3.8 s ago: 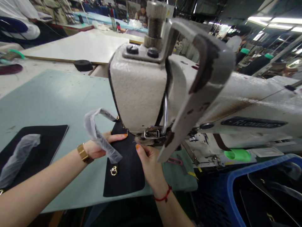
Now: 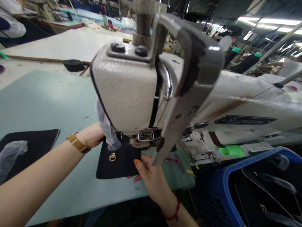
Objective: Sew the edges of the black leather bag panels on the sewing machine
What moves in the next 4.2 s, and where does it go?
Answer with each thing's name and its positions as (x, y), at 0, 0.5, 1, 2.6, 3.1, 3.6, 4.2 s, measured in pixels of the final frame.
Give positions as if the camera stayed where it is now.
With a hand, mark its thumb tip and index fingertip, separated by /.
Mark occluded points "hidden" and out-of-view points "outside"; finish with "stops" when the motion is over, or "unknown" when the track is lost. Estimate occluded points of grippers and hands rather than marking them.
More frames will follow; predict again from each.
black leather bag panel with wrapped handle: (120, 144) (121, 148) (120, 148) (114, 140) (109, 135) (105, 159) (105, 153)
right hand: (134, 159)/(134, 168) (137, 166)/(129, 175) (138, 170)/(134, 180) (140, 164)/(134, 170) (139, 170)/(133, 175) (136, 170)/(134, 176) (133, 145)/(131, 160)

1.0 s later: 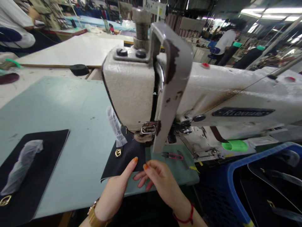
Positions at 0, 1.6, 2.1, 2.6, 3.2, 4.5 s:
black leather bag panel with wrapped handle: (126, 145) (120, 137) (115, 132) (111, 156) (112, 150) (108, 165)
left hand: (133, 165)/(132, 160) (138, 139)/(130, 151) (137, 134)/(131, 148) unknown
right hand: (143, 164)/(140, 174) (144, 160)/(139, 166) (143, 166)/(138, 171) (141, 166)/(139, 172) (138, 142)/(136, 156) (144, 153)/(148, 166)

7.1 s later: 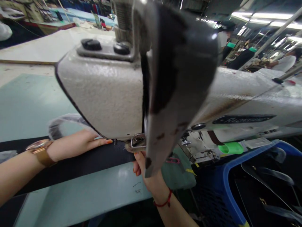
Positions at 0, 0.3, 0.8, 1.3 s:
black leather bag panel with wrapped handle: (85, 161) (93, 154) (88, 154) (84, 152)
right hand: (135, 149)/(136, 167) (134, 146)/(131, 163) (134, 148)/(132, 162) (136, 161)/(132, 173)

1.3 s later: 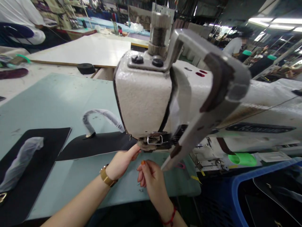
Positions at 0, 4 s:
black leather bag panel with wrapped handle: (98, 145) (138, 191)
left hand: (142, 144)/(138, 156) (127, 137)/(128, 135)
right hand: (143, 160)/(138, 171) (143, 150)/(147, 163)

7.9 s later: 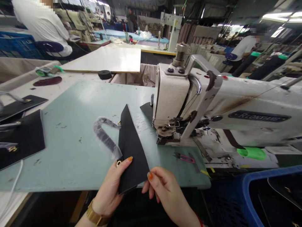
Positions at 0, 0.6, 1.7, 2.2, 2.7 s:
black leather bag panel with wrapped handle: (131, 151) (144, 136) (141, 134) (139, 133) (138, 131)
left hand: (134, 158)/(133, 157) (152, 129)/(149, 127) (149, 137)/(150, 136) (149, 133)/(149, 134) (150, 131)/(150, 129)
right hand: (148, 171)/(144, 186) (159, 141)/(156, 152) (156, 142)/(152, 154) (155, 139)/(149, 150) (152, 137)/(144, 146)

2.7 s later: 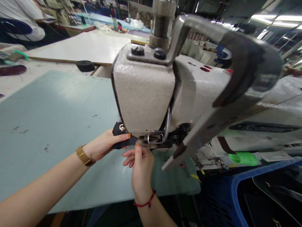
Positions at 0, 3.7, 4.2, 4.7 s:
black leather bag panel with wrapped handle: (123, 134) (111, 151) (107, 151) (105, 155)
pink thread snips: (182, 166) (174, 173) (176, 170) (176, 170)
right hand: (137, 143)/(126, 154) (173, 172)/(170, 172) (148, 156)/(143, 162) (144, 159)/(148, 174)

